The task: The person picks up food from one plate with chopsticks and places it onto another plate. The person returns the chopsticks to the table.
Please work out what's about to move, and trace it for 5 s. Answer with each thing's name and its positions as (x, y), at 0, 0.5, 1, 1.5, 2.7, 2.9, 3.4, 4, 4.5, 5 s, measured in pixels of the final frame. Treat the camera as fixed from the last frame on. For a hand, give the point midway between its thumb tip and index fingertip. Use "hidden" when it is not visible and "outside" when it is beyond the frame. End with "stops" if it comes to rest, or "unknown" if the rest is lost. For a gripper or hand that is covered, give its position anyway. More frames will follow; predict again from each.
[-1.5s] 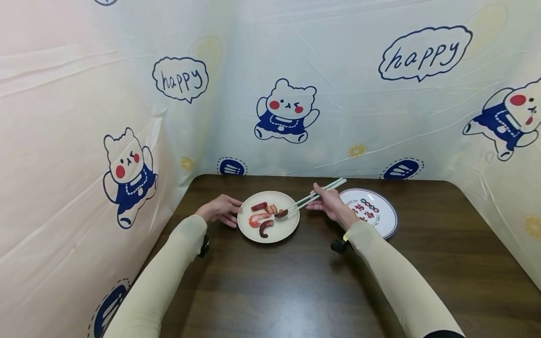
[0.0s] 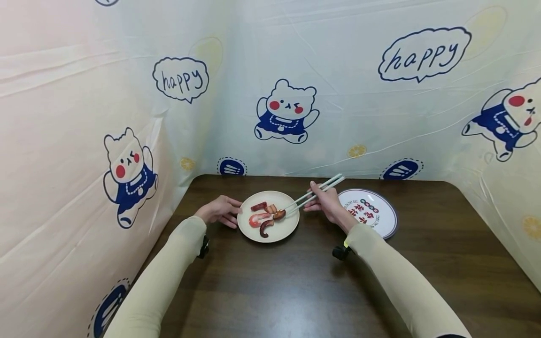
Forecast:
pair of pale green chopsticks: (310, 195) (314, 194) (319, 195) (320, 197) (327, 201) (329, 203) (335, 206) (345, 209) (348, 209) (338, 214)
right hand: (302, 187) (306, 186) (311, 187) (311, 188) (319, 193) (321, 194) (328, 197) (336, 200) (338, 202) (323, 211)

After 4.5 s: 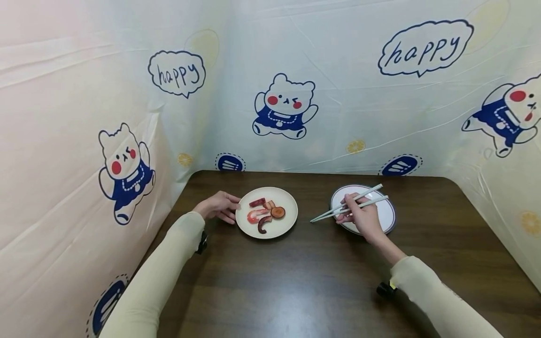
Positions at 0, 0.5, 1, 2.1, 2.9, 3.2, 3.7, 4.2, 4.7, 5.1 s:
pair of pale green chopsticks: (347, 206) (336, 210) (321, 230) (315, 242) stops
right hand: (336, 199) (321, 208) (305, 229) (305, 243) (305, 247) (305, 248) (304, 250) (304, 248) (303, 245) (304, 242)

